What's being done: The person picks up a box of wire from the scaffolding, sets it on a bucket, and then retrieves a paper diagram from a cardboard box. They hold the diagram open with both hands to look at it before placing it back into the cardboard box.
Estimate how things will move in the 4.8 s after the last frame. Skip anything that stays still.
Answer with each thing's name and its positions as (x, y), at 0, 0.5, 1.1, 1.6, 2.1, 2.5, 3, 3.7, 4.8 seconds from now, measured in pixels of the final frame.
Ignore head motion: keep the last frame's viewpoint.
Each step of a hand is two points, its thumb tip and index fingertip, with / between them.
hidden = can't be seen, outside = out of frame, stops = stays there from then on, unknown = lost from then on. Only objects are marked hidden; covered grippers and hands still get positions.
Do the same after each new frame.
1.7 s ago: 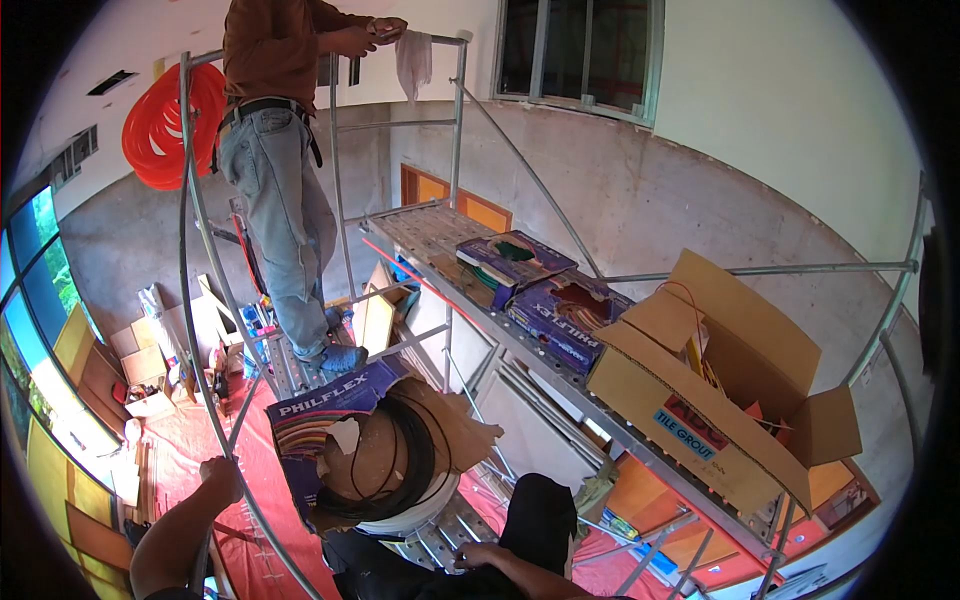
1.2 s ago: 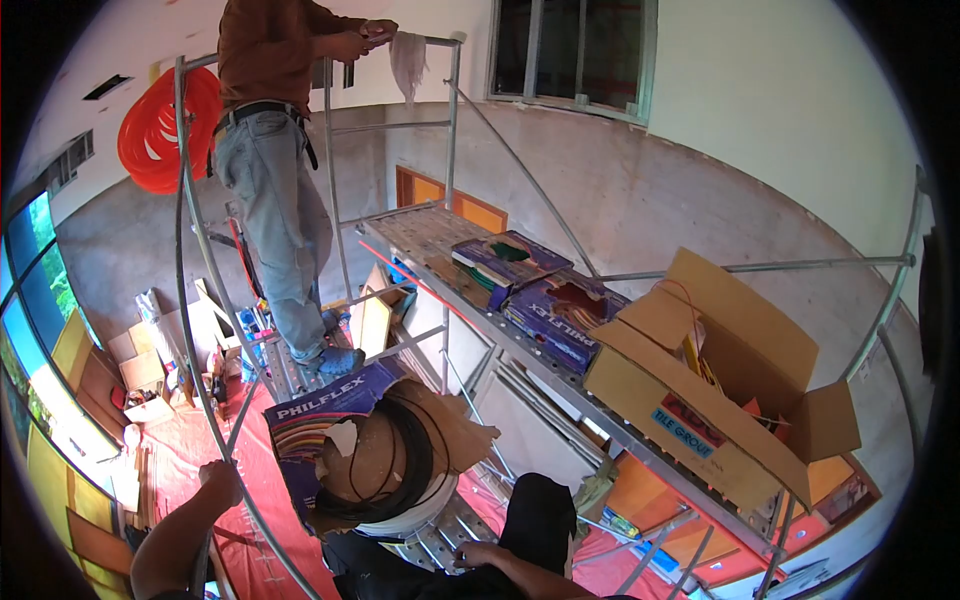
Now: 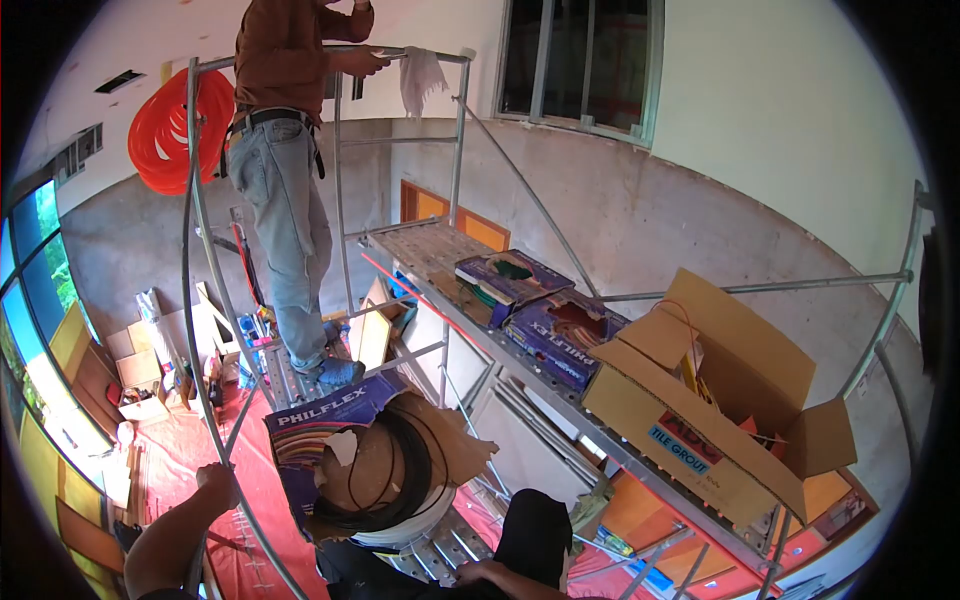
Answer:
cardboard tile grout box: (710, 397) (710, 397) (710, 397) (710, 397) (710, 397) (710, 397) (705, 416) (704, 432) (703, 433)
right hand: (449, 590)/(452, 583) (452, 590)/(454, 579) (451, 590)/(456, 582) (448, 586)/(461, 582) (488, 547)/(490, 545) (667, 454)/(670, 448) (683, 407)/(707, 393) (661, 446)/(691, 427) (651, 452)/(681, 437)

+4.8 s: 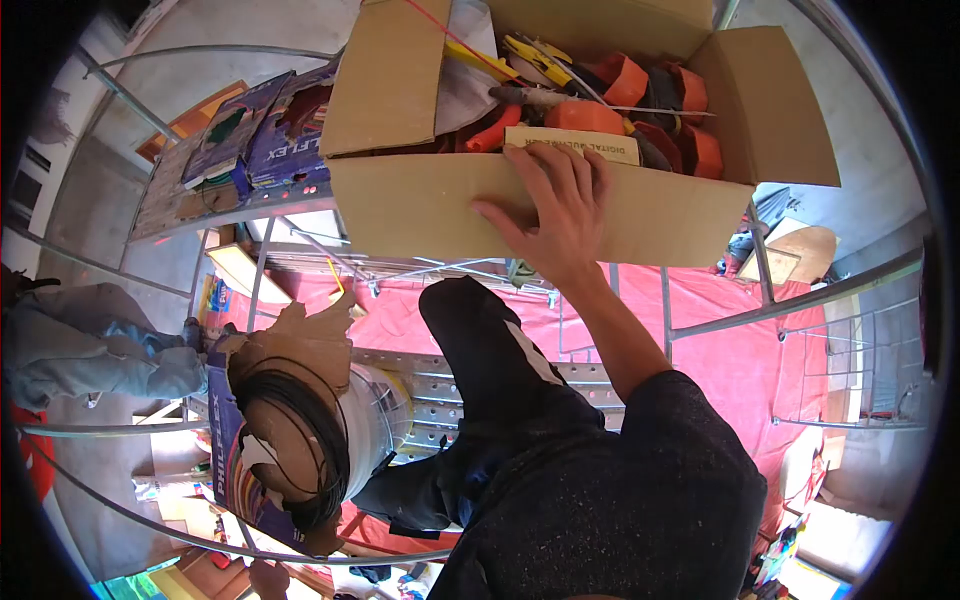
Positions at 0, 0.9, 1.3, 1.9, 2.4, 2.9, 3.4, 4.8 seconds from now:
white paper diagram: (465, 78) (465, 78) (465, 78) (465, 78) (465, 78) (470, 38) outside (228, 433)
cardboard tile grout box: (555, 120) (550, 85) (547, 67) (546, 74) (551, 97) stops
left hand: (278, 563)/(266, 560) (282, 567)/(270, 564) (280, 564)/(270, 560) (282, 564)/(266, 557) (281, 567)/(267, 565) (280, 567)/(267, 566) (280, 566)/(268, 564) (182, 519)/(203, 473)
right hand: (488, 203)/(516, 155) (488, 184)/(515, 124) (484, 127)/(510, 69) (494, 117)/(509, 77) (529, 22)/(548, 23) (477, 36)/(482, 44) outside (215, 382)/(197, 333)

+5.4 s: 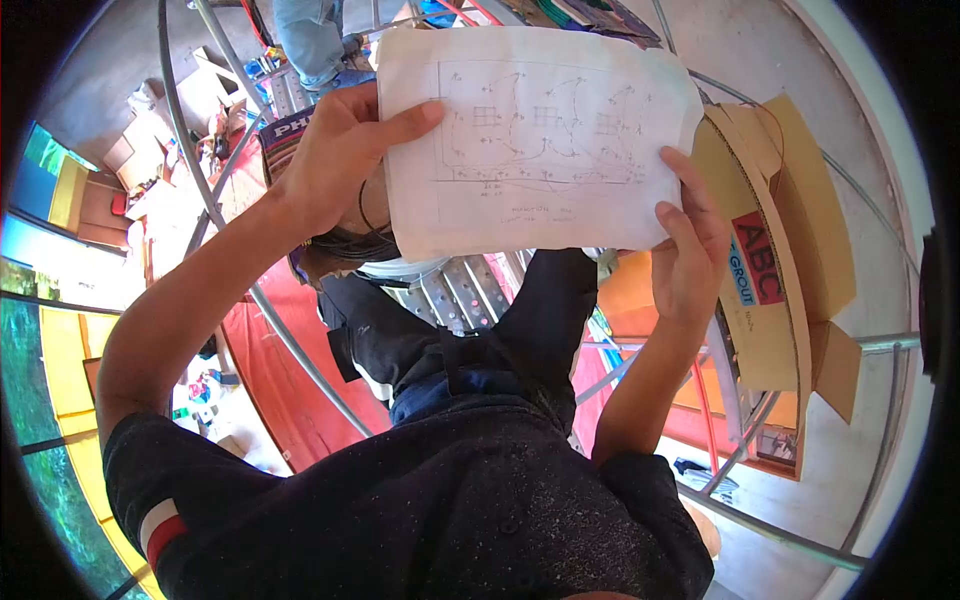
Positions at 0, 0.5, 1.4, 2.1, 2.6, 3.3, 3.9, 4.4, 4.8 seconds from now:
white paper diagram: (537, 142) (534, 156) (529, 174) (552, 198) (571, 206) (578, 236) (574, 244) stops
left hand: (439, 110)/(434, 114) (439, 114)/(437, 121) (439, 128)/(432, 127) (458, 170)/(452, 166) (473, 218)/(467, 206) (462, 302)/(439, 268) (476, 316)/(474, 281) (471, 313)/(463, 275) (476, 306)/(464, 276)
right hand: (661, 212)/(668, 155) (664, 227)/(674, 185) (649, 235)/(670, 197) (689, 219)/(703, 203) (706, 205)/(710, 190) (703, 186)/(713, 175) (695, 183)/(700, 170) (694, 190)/(695, 174) (692, 193)/(698, 173)

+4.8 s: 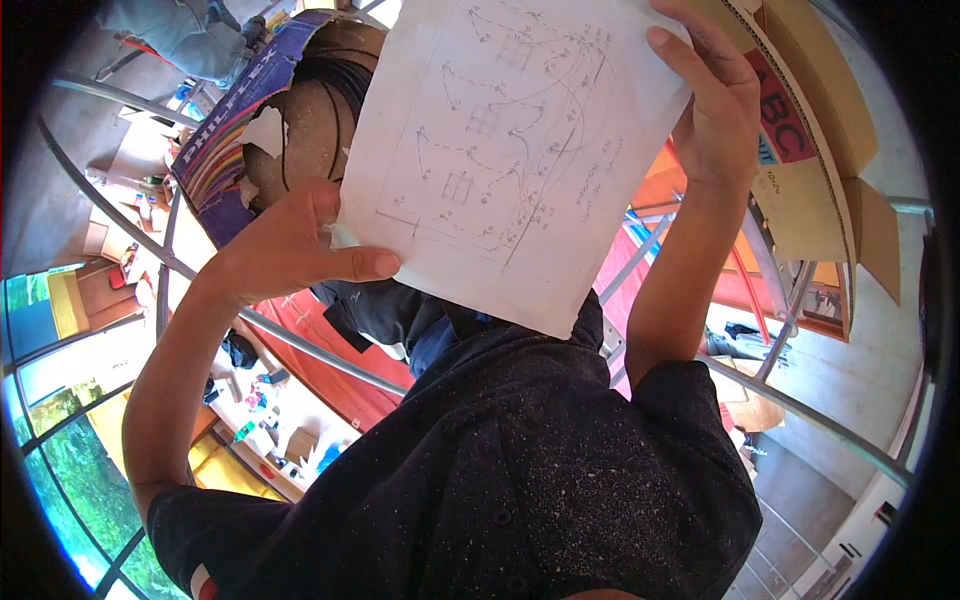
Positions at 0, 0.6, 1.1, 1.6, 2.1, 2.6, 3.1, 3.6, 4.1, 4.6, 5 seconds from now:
white paper diagram: (510, 147) (513, 146) (509, 138) (511, 144) (517, 142) (529, 151) (543, 156) (550, 160) (543, 161) (542, 167) (538, 169)
left hand: (401, 271)/(394, 230) (399, 266)/(392, 226) (399, 264)/(393, 232) (400, 264)/(399, 232) (408, 266)/(406, 231) (424, 282)/(419, 245) (437, 284)/(437, 263) (444, 302)/(446, 280) (443, 306)/(443, 280) (442, 310)/(436, 285) (439, 311)/(432, 293)
right hand: (657, 32)/(657, 3) (664, 35)/(656, 13) (657, 39)/(652, 5) (652, 47)/(653, 8) (654, 51)/(660, 13) (657, 56)/(660, 14) (658, 61)/(664, 17) (658, 62)/(658, 18) (655, 58)/(651, 17) (651, 59)/(647, 25) (643, 64)/(639, 30)

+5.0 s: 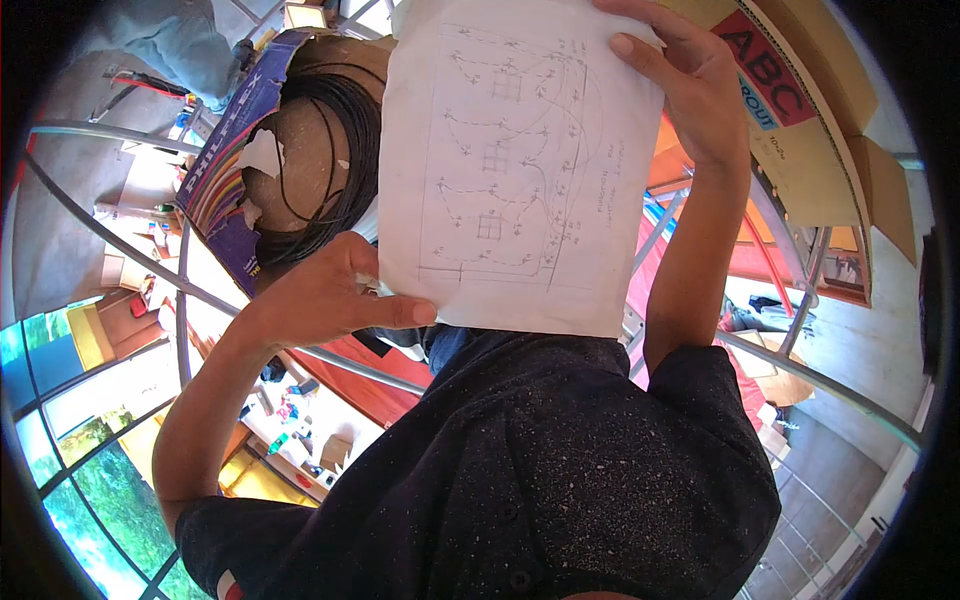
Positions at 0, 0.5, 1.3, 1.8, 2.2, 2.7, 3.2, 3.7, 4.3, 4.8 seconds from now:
white paper diagram: (514, 162) (503, 157) (501, 148) (498, 149) (468, 150) (426, 192) (368, 143) (381, 147) (402, 130) (409, 122)
left hand: (433, 315)/(429, 297) (423, 303)/(417, 290) (419, 275)/(410, 282) (419, 274)/(410, 278) (408, 259)/(407, 238) (369, 199)/(378, 189) (313, 158)/(329, 152) (305, 147)/(317, 133) (323, 156)/(325, 130) (323, 157)/(337, 139)
right hand: (611, 38)/(602, 3) (608, 39)/(606, 1) (609, 41)/(612, 7) (605, 50)/(610, 12) (558, 71)/(554, 20) (468, 71)/outside (490, 152)/(476, 93) (516, 144)/(501, 74) (575, 87)/(580, 36) (603, 74)/(619, 45)

